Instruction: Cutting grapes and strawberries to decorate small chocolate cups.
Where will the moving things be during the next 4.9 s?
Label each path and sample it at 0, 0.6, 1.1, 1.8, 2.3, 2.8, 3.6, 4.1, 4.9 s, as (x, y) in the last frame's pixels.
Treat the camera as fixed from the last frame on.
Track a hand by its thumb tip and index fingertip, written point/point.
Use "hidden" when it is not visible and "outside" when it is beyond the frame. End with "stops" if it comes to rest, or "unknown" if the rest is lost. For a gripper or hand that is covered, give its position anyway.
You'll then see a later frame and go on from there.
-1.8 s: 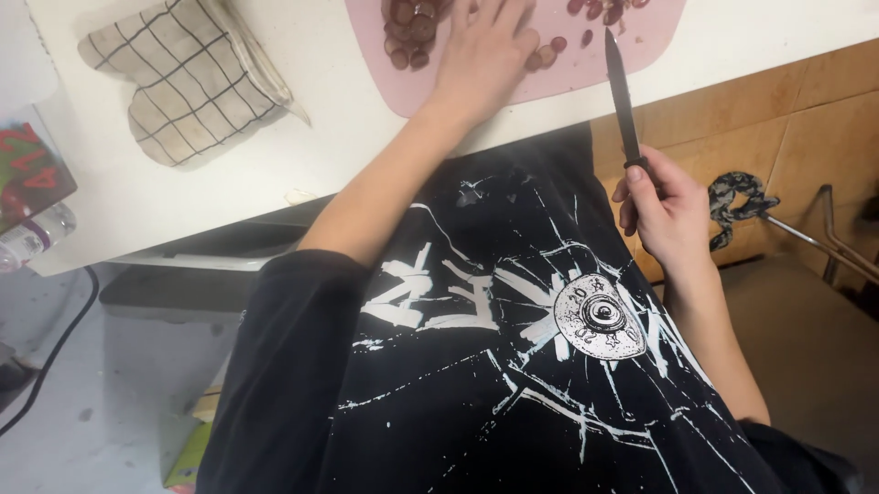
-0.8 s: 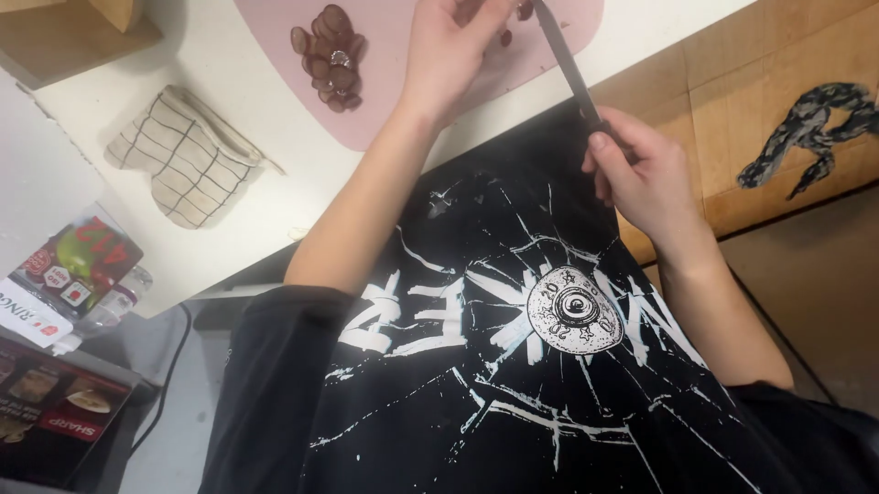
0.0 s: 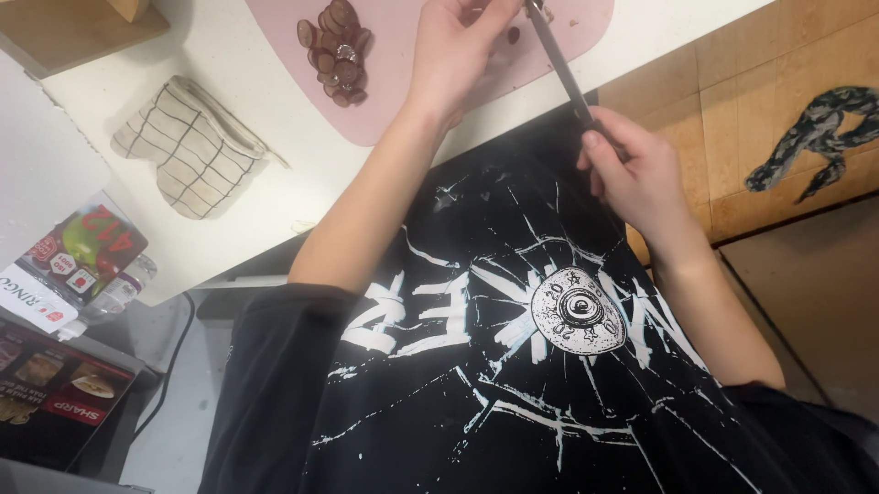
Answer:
black-handled serrated knife: (573, 91) (564, 92) (589, 94) (578, 94) (587, 86) (590, 89) (600, 93) (612, 89) (538, 39)
round red-rimmed grape slice: (475, 72) (475, 72) (475, 72) (475, 72) (475, 72) (475, 72) (483, 79) (383, 70) (452, 131)
left hand: outside/(524, 7) (504, 10)/(508, 18) (390, 35)/(387, 20) (454, 77)/(451, 63) (475, 46)/(470, 35) outside/(643, 471) (488, 85)/(478, 81) (388, 69)/(392, 56) (473, 134)/(482, 108)
right hand: (588, 137)/(577, 116) (579, 132)/(566, 111) (597, 137)/(587, 113) (589, 136)/(580, 118) (597, 126)/(586, 106) (600, 134)/(589, 115) (607, 135)/(598, 118) (623, 136)/(612, 113) (509, 116)/(517, 68)

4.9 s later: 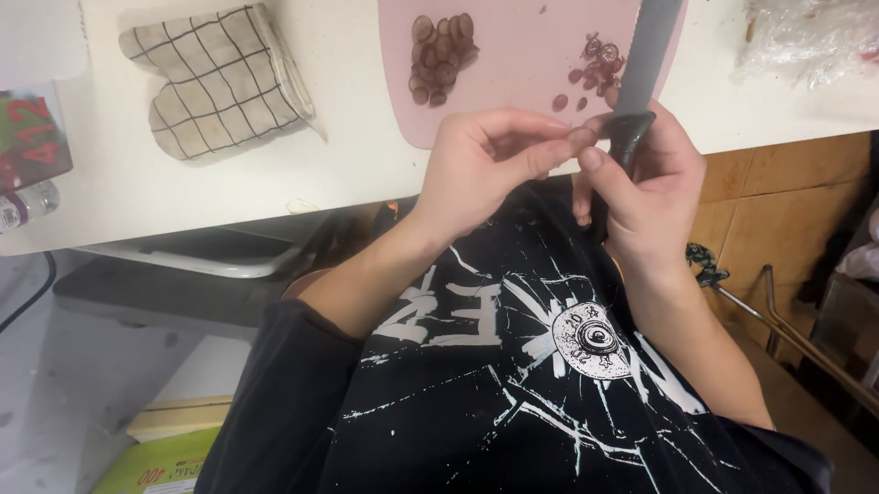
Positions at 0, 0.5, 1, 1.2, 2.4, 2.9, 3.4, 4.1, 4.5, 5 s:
black-handled serrated knife: (635, 96) (627, 102) (659, 119) (646, 117) (588, 190) (590, 192) (586, 194) (596, 192) (587, 195) (622, 205)
round red-rimmed grape slice: (581, 136) (573, 146) (572, 135) (571, 130) (546, 89) (547, 92) (550, 98) (551, 101) (553, 102) (546, 94)
left hand: (560, 152)/(569, 135) (558, 148)/(575, 138) (554, 138)/(572, 132) (553, 135)/(565, 125) (530, 100)/(542, 89) (533, 109)/(542, 94) (529, 106)/(546, 100) (532, 109)/(548, 102) (533, 108)/(547, 104) (526, 102)/(544, 98)
right hand: (588, 149)/(605, 114) (573, 158)/(603, 123) (607, 169)/(631, 134) (622, 170)/(618, 139) (602, 238)/(591, 215) (606, 238)/(593, 215) (605, 238)/(586, 214) (613, 238)/(595, 216) (607, 240)/(587, 216) (634, 248)/(615, 228)

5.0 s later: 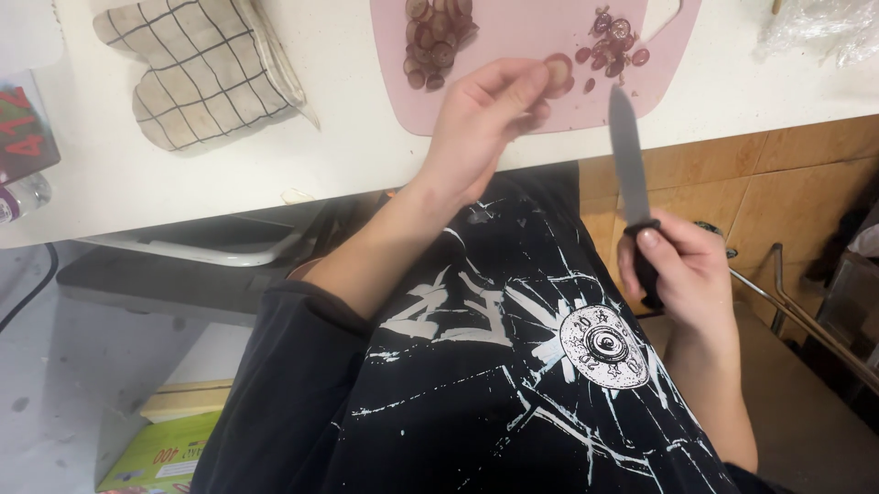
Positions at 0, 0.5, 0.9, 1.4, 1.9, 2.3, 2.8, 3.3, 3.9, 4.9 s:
black-handled serrated knife: (635, 189) (610, 174) (600, 176) (597, 177) (593, 180) (597, 180) (594, 182) (600, 182) stops
round red-rimmed grape slice: (556, 70) (531, 54) (571, 72) (581, 81) (583, 85) stops
left hand: (535, 79)/(554, 74) (504, 63)/(517, 61) (548, 86)/(561, 75) (557, 91)/(566, 81) (557, 93)/(565, 85) (554, 92)/(565, 88) (558, 90)/(572, 85) (560, 96)/(570, 87) stops
right hand: (646, 235)/(626, 213) (611, 197)/(616, 182) (607, 224)/(599, 199) (606, 221)/(597, 198) (604, 226)/(592, 202) (609, 228)/(594, 210) (606, 228)/(589, 208) (611, 230)/(596, 213) stops

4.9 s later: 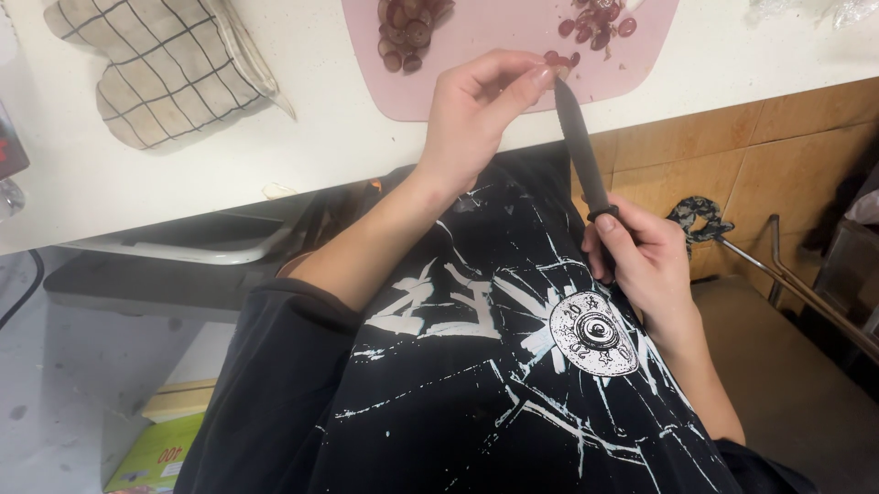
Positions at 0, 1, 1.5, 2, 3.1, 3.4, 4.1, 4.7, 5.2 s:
black-handled serrated knife: (588, 172) (598, 164) (624, 120) (757, 16) outside (689, 11) (556, 117) (630, 95) outside
round red-rimmed grape slice: (556, 73) (483, 75) (431, 75) (340, 91) stops
whole dark red grape: hidden hidden hidden hidden hidden hidden (431, 109) (517, 6) (408, 45)
left hand: (541, 80)/(551, 73) (480, 74)/(482, 82) (437, 74)/(437, 74) (451, 86)/(462, 96) outside outside (454, 101)/(440, 86) (528, 7)/outside outside
right hand: (603, 219)/(586, 196) (593, 190)/(593, 173) (625, 158)/(616, 145) (760, 64)/(747, 48) (713, 29)/(694, 10) (698, 53)/(682, 36) (577, 134)/(572, 121) (633, 118)/(642, 92) (668, 58)/(693, 13)

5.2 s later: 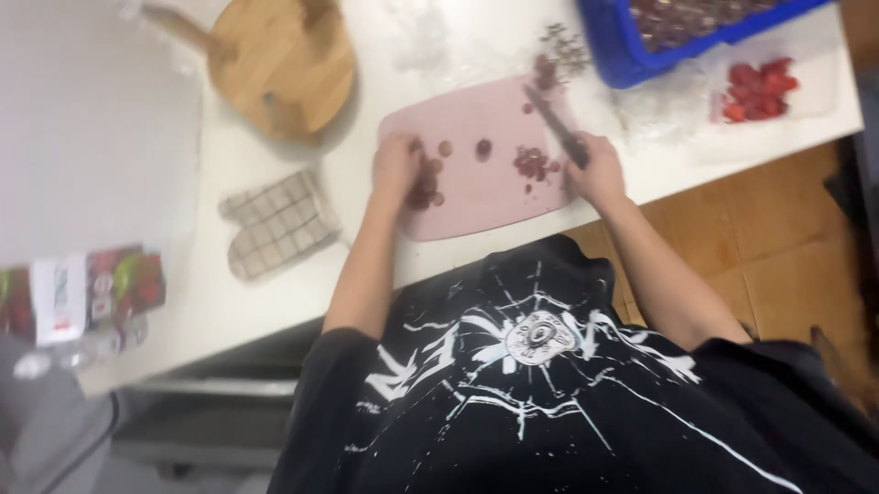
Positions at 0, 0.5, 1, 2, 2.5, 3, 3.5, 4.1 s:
black-handled serrated knife: (559, 129) (477, 184) stops
brownish grape slice: (416, 145) (566, 169) (587, 140) hidden hidden hidden hidden hidden
brownish grape slice: hidden hidden hidden hidden hidden hidden (338, 211) (558, 67)
left hand: (416, 151)/(417, 147) (556, 174)/(570, 165) (546, 150)/(545, 135) (457, 163)/(455, 152) (449, 165)/(446, 155) (356, 210)/(335, 198) (344, 207)/(336, 202) (556, 86)/(547, 68)
right hand: (571, 162)/(575, 134) (574, 172)/(558, 180) (601, 138)/(591, 132) outside outside (738, 10)/outside (605, 63)/(604, 48) (573, 79)/(567, 66)

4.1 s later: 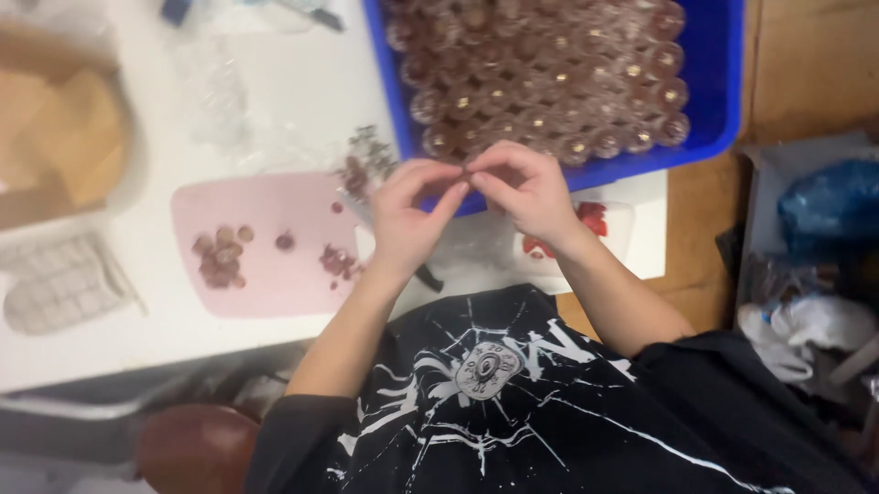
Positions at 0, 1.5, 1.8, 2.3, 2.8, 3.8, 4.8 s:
brownish grape slice: (466, 172) (590, 53) (618, 43) (585, 50) (584, 51) hidden hidden
left hand: (463, 188)/(456, 172) (442, 199)/(434, 196) (388, 214)/(377, 208) (375, 234)/(367, 229) (374, 231)/(368, 227) (254, 264)/(248, 258) (461, 179)/(471, 164)
right hand: (478, 182)/(472, 170) (576, 58)/(578, 45) (605, 49)/(601, 37) (570, 60)/(577, 44) (574, 61)/(581, 41) (517, 193)/(519, 185) (542, 153)/(545, 141)

